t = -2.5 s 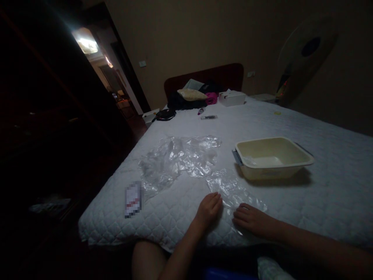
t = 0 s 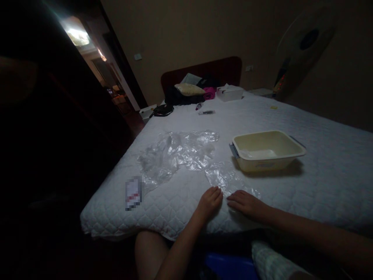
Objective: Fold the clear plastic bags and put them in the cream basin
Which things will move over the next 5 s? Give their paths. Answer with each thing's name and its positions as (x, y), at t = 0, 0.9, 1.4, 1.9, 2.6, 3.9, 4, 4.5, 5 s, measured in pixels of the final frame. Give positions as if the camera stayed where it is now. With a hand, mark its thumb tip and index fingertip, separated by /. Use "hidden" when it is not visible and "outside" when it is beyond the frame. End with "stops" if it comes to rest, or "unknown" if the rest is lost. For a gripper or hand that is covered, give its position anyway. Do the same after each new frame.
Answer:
clear plastic bag: (228, 184) (222, 182) (220, 181) (229, 185) (227, 182) (227, 179) stops
left hand: (221, 199)/(224, 195) (221, 199)/(225, 195) (221, 199)/(225, 196) (220, 198)/(224, 195) (229, 198)/(232, 194) stops
right hand: (234, 206)/(227, 205) (226, 182)/(220, 178) (223, 181)/(222, 182) (250, 199)/(242, 198) (242, 194)/(235, 190) (241, 209)/(234, 204) (242, 206)/(235, 202) (247, 196)/(238, 193) (243, 195)/(237, 194)

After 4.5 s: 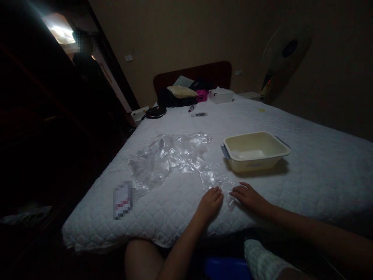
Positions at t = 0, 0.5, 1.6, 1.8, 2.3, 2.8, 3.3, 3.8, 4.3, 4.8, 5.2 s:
right hand: (238, 196)/(230, 194) (234, 196)/(229, 195) (225, 185)/(223, 185) (225, 184)/(223, 180) (225, 182)/(223, 182) (247, 190)/(241, 187) (242, 194)/(235, 192) (239, 188)/(231, 185) (231, 182)/(226, 176) stops

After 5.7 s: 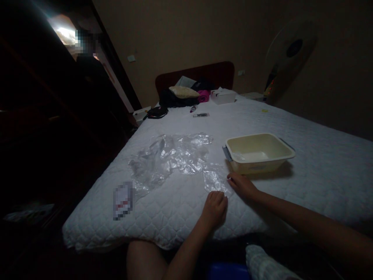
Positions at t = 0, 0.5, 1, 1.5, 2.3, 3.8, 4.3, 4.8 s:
clear plastic bag: (217, 180) (219, 181) (219, 181) (220, 182) (214, 191) (215, 196) stops
right hand: (230, 180)/(228, 179) (241, 178)/(244, 186) (235, 177)/(238, 186) (232, 183)/(238, 186) (226, 178)/(231, 182) (228, 181)/(227, 181) (224, 190)/(224, 192) (226, 182)/(233, 188)

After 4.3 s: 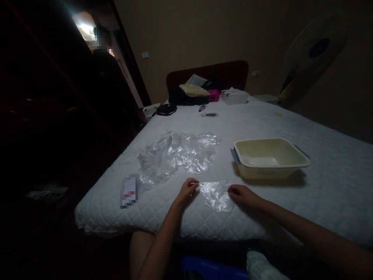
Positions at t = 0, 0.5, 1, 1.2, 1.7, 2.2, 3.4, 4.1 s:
clear plastic bag: (216, 195) (217, 196) (218, 196) (218, 194) (214, 191) (213, 193) (216, 202) (218, 203)
left hand: (200, 184)/(198, 183) (199, 191)/(199, 198) (205, 190)/(202, 190) (205, 190)/(202, 189) (203, 186)/(199, 184) (202, 188)/(199, 186) (199, 204)/(203, 202) (205, 206)/(205, 202)
right hand: (229, 193)/(229, 195) (232, 185)/(239, 192) (228, 188)/(233, 189) (228, 185)/(231, 186) (226, 185)/(231, 184) (227, 188)/(230, 187) (236, 201)/(233, 202) (233, 192)/(226, 189)

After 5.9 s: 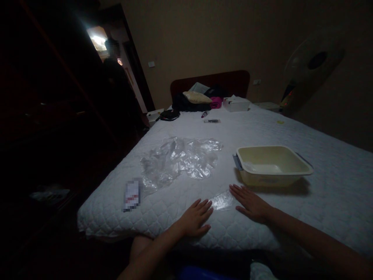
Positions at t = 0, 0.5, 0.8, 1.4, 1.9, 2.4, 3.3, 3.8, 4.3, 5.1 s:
clear plastic bag: (222, 201) (218, 196) (216, 199) (219, 203) (219, 196) (217, 191) (215, 192) (216, 192) (216, 189) (221, 187)
left hand: (210, 229)/(215, 210) (212, 228)/(215, 208) (208, 225)/(214, 215) (214, 206)/(218, 199) (215, 201)/(215, 198) (213, 196)/(213, 197) (211, 194)/(210, 200) (211, 192)/(209, 196) (211, 192)/(211, 196) (220, 186)/(218, 182)
right hand: (238, 208)/(230, 191) (222, 209)/(216, 207) (223, 203)/(222, 204) (227, 205)/(222, 202) (227, 199)/(222, 197) (221, 192)/(223, 198) (221, 194)/(219, 195) (221, 193)/(221, 197) (222, 201)/(219, 203) (222, 177)/(221, 180)

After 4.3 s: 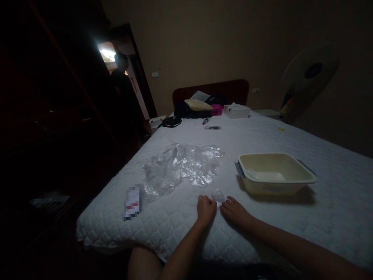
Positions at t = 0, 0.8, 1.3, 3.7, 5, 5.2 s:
clear plastic bag: hidden hidden hidden (203, 171) (218, 183) (222, 189)
left hand: (213, 201)/(213, 205) (222, 194)/(220, 190) (217, 190)/(216, 190) (210, 190)/(210, 192) (201, 187)/(208, 190) (194, 185)/(209, 185)
right hand: (225, 211)/(222, 212) (224, 184)/(223, 188) (222, 185)/(221, 186) (241, 161)/(241, 160) (226, 168)/(225, 172) (228, 175)/(227, 179)

